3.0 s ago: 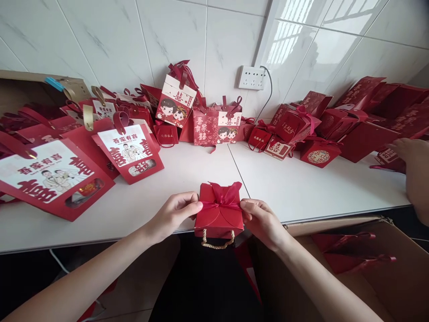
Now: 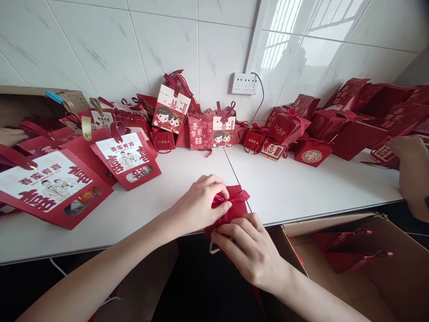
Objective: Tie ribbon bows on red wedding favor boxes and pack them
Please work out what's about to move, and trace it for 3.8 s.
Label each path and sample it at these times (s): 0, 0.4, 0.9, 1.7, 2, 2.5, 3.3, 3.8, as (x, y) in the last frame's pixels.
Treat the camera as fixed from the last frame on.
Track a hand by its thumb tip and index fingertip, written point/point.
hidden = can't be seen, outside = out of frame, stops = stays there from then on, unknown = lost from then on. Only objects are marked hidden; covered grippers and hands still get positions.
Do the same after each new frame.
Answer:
left hand: (229, 200)/(227, 202) (230, 201)/(226, 204) (232, 200)/(226, 204) (210, 179)/(201, 192) (211, 196)/(210, 198) (221, 196)/(216, 203) (206, 184)/(198, 196) (208, 195)/(197, 206)
right hand: (225, 239)/(215, 236) (217, 248)/(208, 245) (246, 221)/(263, 242) (258, 191)/(261, 208) (238, 185)/(244, 196) (227, 219)/(226, 206) (246, 183)/(249, 197) (245, 191)/(252, 210)

